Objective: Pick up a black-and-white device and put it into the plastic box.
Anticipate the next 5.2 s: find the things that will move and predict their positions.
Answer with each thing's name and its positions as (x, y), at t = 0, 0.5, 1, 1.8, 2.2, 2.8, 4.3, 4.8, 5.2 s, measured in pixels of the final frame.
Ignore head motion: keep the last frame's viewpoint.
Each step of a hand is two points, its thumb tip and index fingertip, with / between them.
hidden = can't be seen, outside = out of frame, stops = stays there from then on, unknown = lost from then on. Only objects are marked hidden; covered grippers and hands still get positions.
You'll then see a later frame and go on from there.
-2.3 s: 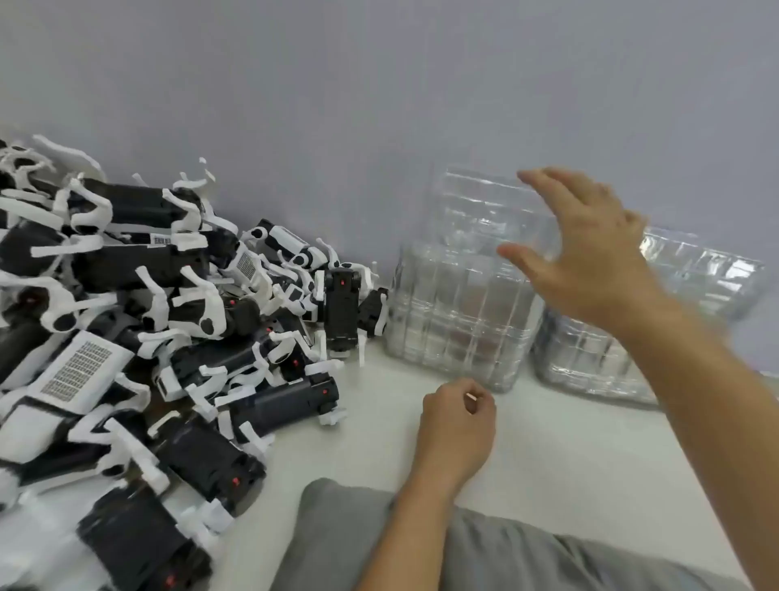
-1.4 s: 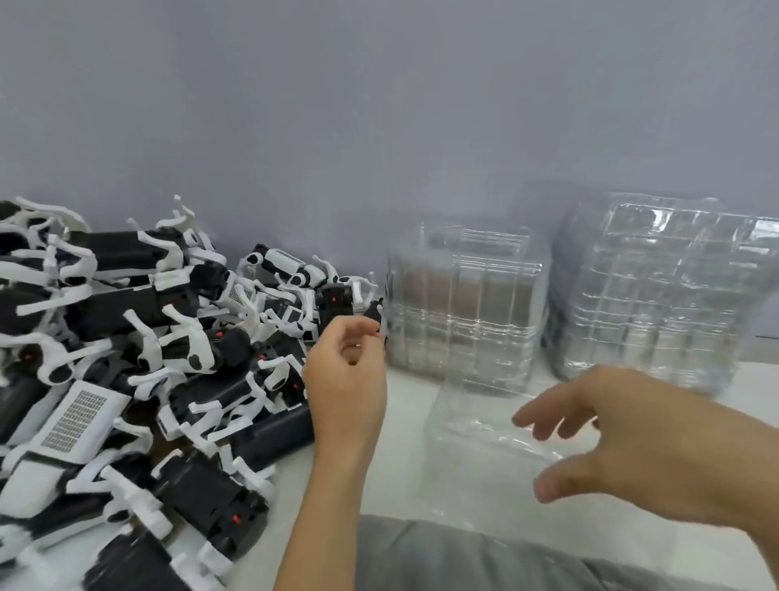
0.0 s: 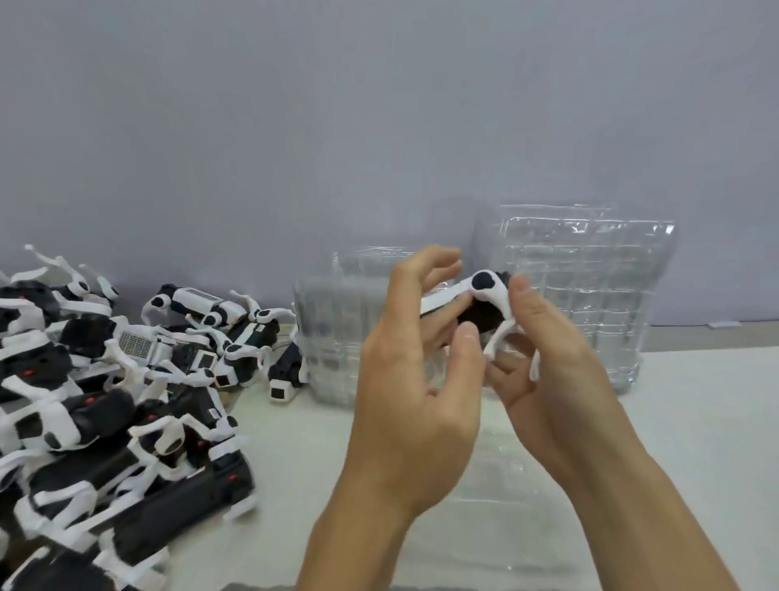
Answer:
transparent plastic clamshell box: (493, 512) (493, 512) (493, 512) (435, 500) (422, 483) (425, 479) stops
black-and-white robot dog device: (472, 307) (455, 322) (473, 377) (414, 404) (417, 421) (415, 424) (414, 439) stops
left hand: (469, 323)/(478, 259) (387, 311)/(411, 301) (427, 326)/(449, 338) (363, 436)/(365, 396) (365, 427)/(372, 399) (360, 414)/(377, 389) (369, 437)/(376, 406) (371, 434)/(374, 401) (370, 428)/(375, 400)
right hand: (509, 277)/(472, 281) (503, 306)/(470, 307) (450, 425)/(429, 351) (414, 427)/(391, 404) (424, 433)/(406, 421) (417, 445)/(398, 415) (419, 449)/(390, 422) (416, 452)/(386, 420) (379, 455)/(364, 428)

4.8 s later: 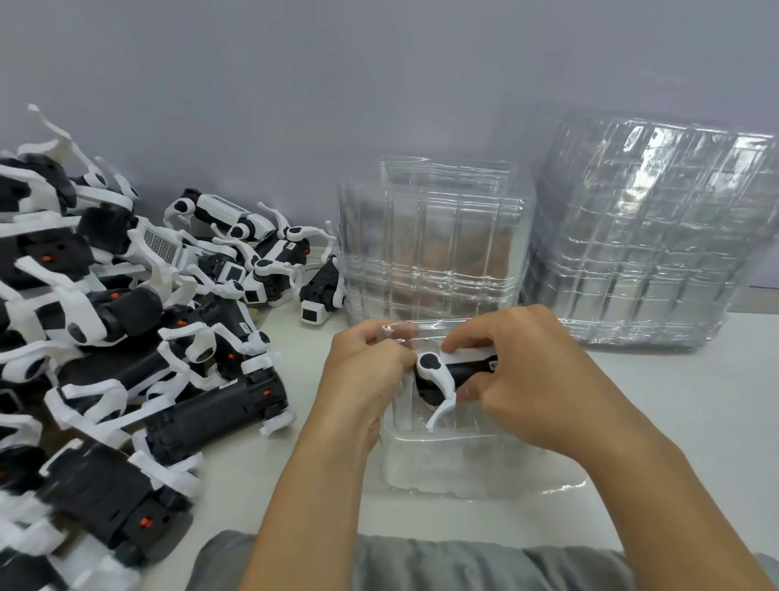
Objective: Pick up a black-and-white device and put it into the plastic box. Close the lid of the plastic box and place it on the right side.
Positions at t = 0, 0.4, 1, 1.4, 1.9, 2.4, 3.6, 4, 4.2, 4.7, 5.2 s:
transparent plastic clamshell box: (475, 417) (481, 414) (479, 416) (484, 414) (492, 409) (494, 410) (495, 409) (494, 407) (494, 408) (555, 419) (725, 409)
black-and-white robot dog device: (465, 373) (468, 374) (466, 376) (476, 377) (486, 375) (487, 376) (485, 374) (485, 374) (485, 374) (538, 383) (710, 375)
left hand: (413, 365)/(420, 331) (414, 358)/(421, 330) (416, 356)/(422, 328) (422, 353)/(427, 327) (412, 351)/(427, 328) (412, 352)/(429, 329) (418, 314)/(439, 325) (420, 317)/(436, 328) (382, 317)/(391, 336) (430, 313)/(443, 358) (419, 323)/(444, 329)
right hand: (464, 388)/(434, 352) (429, 386)/(415, 357) (419, 392)/(418, 353) (444, 374)/(437, 340) (528, 366)/(541, 348) (526, 365)/(545, 357) (484, 341)/(477, 320) (522, 356)/(520, 342) (521, 338)/(518, 326) (496, 298)/(482, 310) (454, 328)/(443, 305)

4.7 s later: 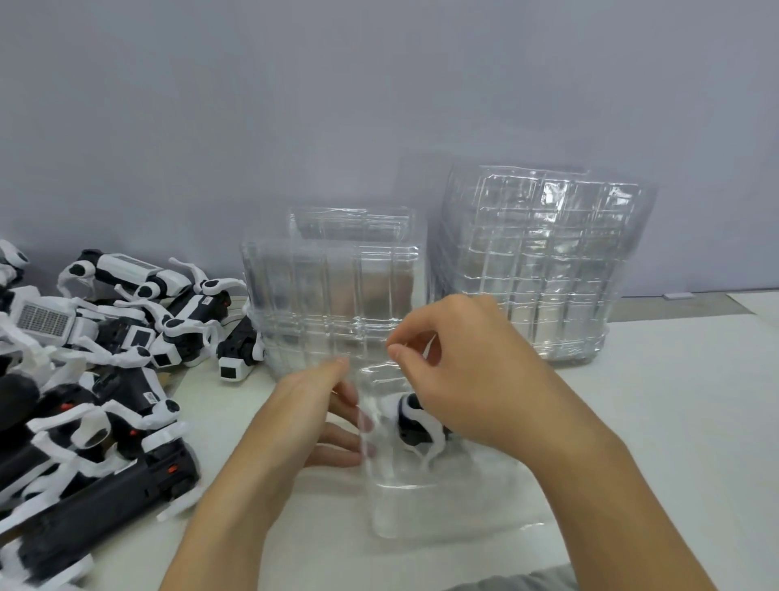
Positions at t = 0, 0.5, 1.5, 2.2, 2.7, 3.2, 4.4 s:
transparent plastic clamshell box: (453, 453) (585, 423) (662, 401) stops
black-and-white robot dog device: (436, 420) (569, 395) (697, 380) stops
transparent plastic clamshell box: hidden hidden (547, 228) (534, 227) (536, 243) (538, 264) (370, 454)
left hand: (343, 358)/(359, 402) (334, 369)/(360, 373) (327, 373)/(347, 374) (338, 369)/(355, 373) (330, 356)/(348, 360) (328, 316)/(364, 319) (272, 340)/(290, 331)
right hand: (396, 340)/(386, 352) (363, 373)/(353, 350) (549, 315)/(529, 315) (499, 179)/(506, 173) unknown

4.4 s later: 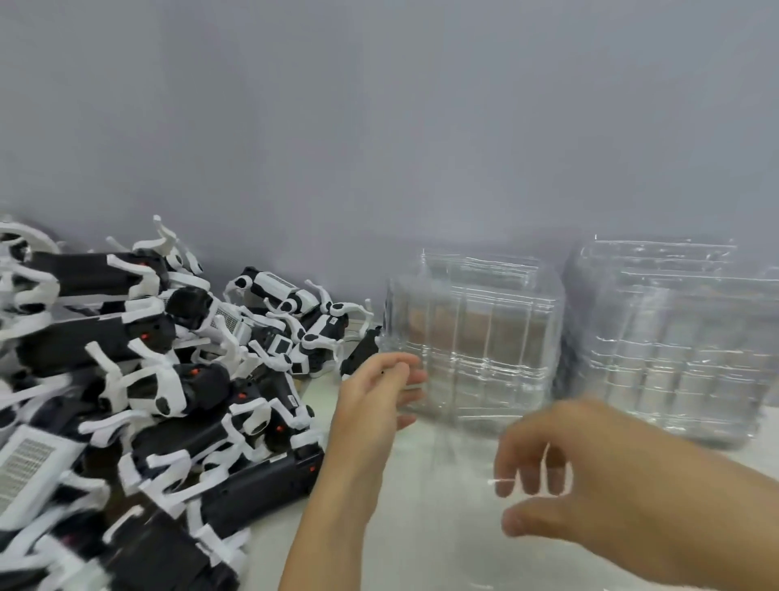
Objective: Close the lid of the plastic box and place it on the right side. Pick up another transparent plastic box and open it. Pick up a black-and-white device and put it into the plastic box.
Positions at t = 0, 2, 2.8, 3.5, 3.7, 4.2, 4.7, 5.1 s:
transparent plastic clamshell box: (511, 500) (551, 541) (546, 523) (544, 517) (540, 517) (538, 509) stops
black-and-white robot dog device: (259, 490) (395, 337) (575, 374) (529, 432) (519, 445) stops
left hand: (405, 369)/(424, 363) (468, 440)/(475, 416) (453, 420)/(471, 398) (457, 417)/(471, 404) (453, 415)/(474, 404) (476, 406)/(472, 405) (463, 408)/(469, 411) (464, 411)/(472, 413)
right hand: (470, 534)/(479, 484) (381, 372)/(409, 326) (554, 394)/(564, 378) (531, 459)/(518, 423) (521, 478)/(505, 426) (511, 471)/(494, 430) (514, 469)/(495, 433) (513, 470)/(496, 438)

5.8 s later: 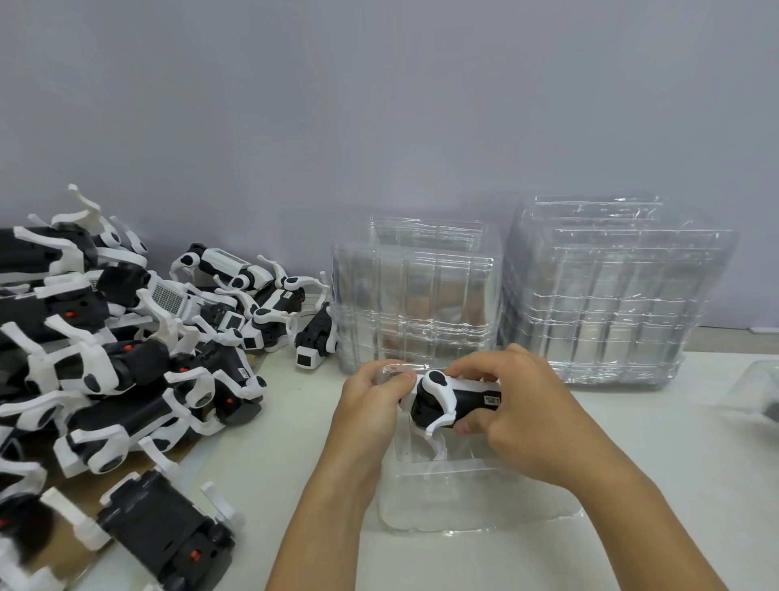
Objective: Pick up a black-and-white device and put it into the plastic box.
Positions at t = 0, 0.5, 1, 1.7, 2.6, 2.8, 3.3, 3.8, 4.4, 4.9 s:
transparent plastic clamshell box: (475, 455) (473, 457) (470, 457) (468, 460) (472, 456) (476, 456) (471, 450) (479, 452) (478, 454) (514, 463)
black-and-white robot dog device: (456, 400) (455, 411) (453, 416) (451, 418) (469, 419) (470, 418) (470, 415) (465, 418) (460, 421) (491, 421)
left hand: (410, 378)/(415, 370) (407, 388)/(410, 365) (406, 404)/(405, 363) (404, 403)/(406, 364) (430, 375)/(410, 361) (429, 377)/(407, 360) (430, 378)/(406, 364) (412, 367)/(412, 364) (399, 358)/(414, 368) (390, 359)/(413, 365)
right hand: (457, 421)/(435, 377) (451, 421)/(427, 387) (450, 427)/(427, 401) (421, 436)/(412, 399) (495, 390)/(490, 366) (512, 415)/(511, 392) (505, 411)/(511, 395) (416, 417)/(411, 368) (411, 419)/(407, 387) (455, 406)/(453, 399)

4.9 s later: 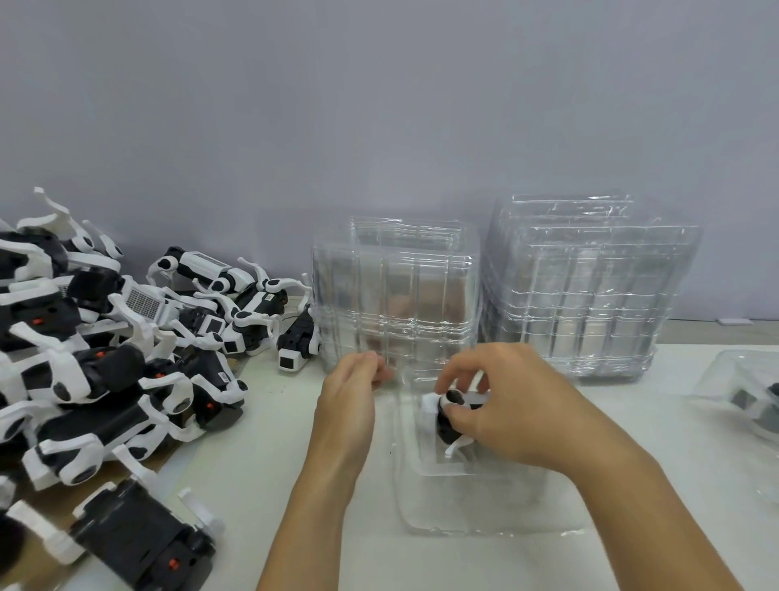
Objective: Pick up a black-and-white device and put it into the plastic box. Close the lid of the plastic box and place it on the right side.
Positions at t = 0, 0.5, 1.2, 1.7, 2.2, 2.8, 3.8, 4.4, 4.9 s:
transparent plastic clamshell box: (489, 457) (588, 453) (672, 435) (706, 410) stops
black-and-white robot dog device: (469, 417) (574, 417) (675, 410) (727, 409) (727, 409) hidden hidden hidden hidden
transparent plastic clamshell box: hidden hidden hidden (395, 272) (395, 272) (395, 266) (385, 263) (384, 206) (443, 152)
left hand: (372, 359)/(395, 364) (375, 366)/(393, 371) (367, 369)/(384, 374) (369, 369)/(384, 372) (373, 366)/(387, 368) (371, 361)/(383, 361) (362, 332)/(297, 302) (405, 347)/(394, 353) (388, 358)/(385, 325)
right hand: (436, 403)/(434, 397) (534, 367)/(518, 364) (499, 387)/(508, 411) (617, 382)/(596, 389) (378, 274)/(381, 224) (389, 249)/(380, 238) (383, 212)/(362, 212) (414, 181)/(397, 167) (567, 41)/(512, 105)

